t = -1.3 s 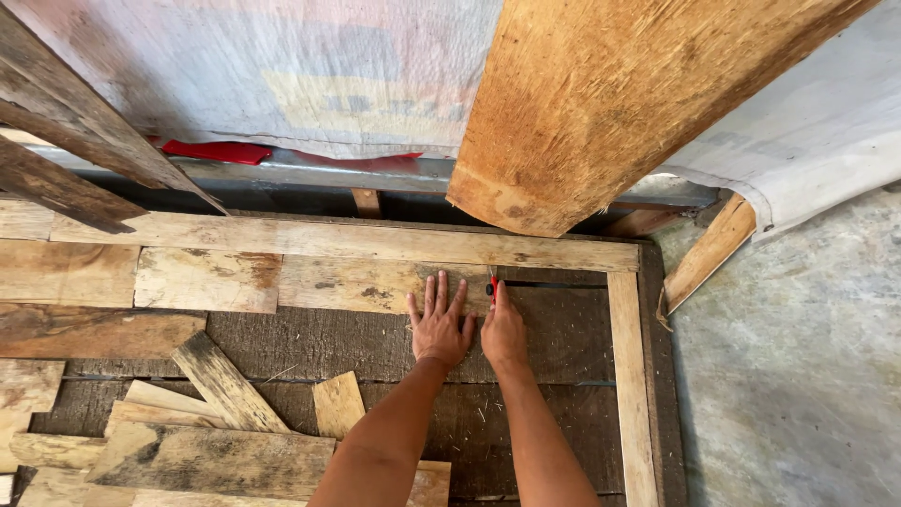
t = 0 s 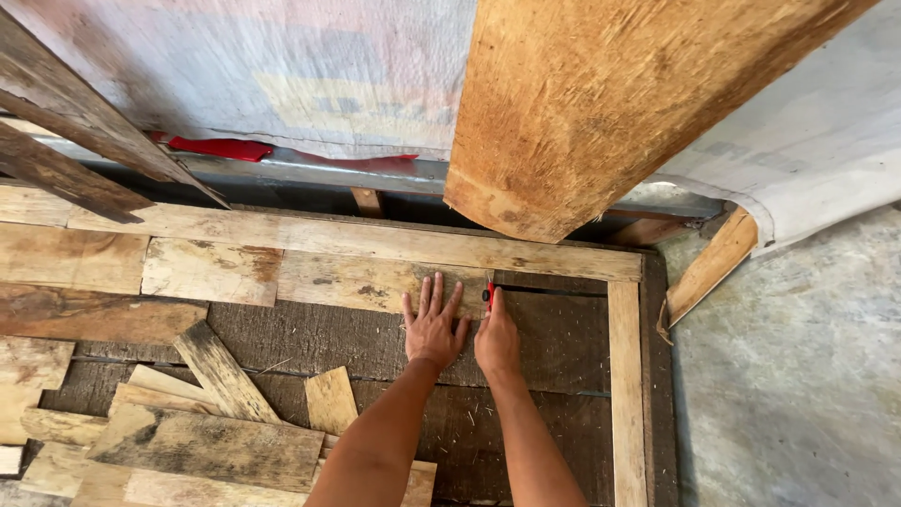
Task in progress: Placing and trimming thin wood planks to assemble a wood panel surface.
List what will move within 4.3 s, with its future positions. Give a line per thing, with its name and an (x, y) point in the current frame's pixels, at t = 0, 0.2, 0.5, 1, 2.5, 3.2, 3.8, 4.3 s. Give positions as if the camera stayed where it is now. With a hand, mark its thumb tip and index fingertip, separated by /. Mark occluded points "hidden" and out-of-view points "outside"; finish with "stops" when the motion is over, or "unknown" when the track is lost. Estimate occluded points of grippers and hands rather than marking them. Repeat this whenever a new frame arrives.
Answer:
red utility knife: (489, 294) (488, 296) (487, 295) (483, 328) (484, 304) (488, 296) (485, 298) (489, 349)
right hand: (486, 315)/(502, 288) (486, 315)/(502, 288) (484, 317)/(501, 286) (482, 358)/(498, 323) (479, 328)/(497, 295) (487, 318)/(503, 289) (482, 324)/(501, 290) (488, 372)/(504, 340)

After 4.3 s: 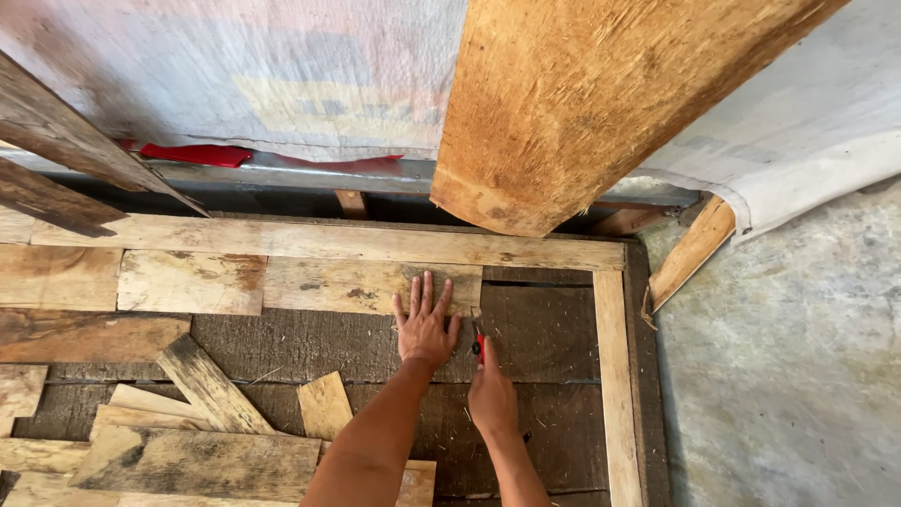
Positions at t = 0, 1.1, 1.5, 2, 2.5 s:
red utility knife: (479, 346) (524, 347) (524, 347) (524, 347) hidden
small narrow wood strip: hidden (476, 283) (476, 283) (497, 282) (489, 287)
right hand: (478, 370)/(492, 337) (469, 282)/(483, 287) (469, 285)/(484, 289) (491, 279)/(500, 284) (490, 288)/(496, 273)

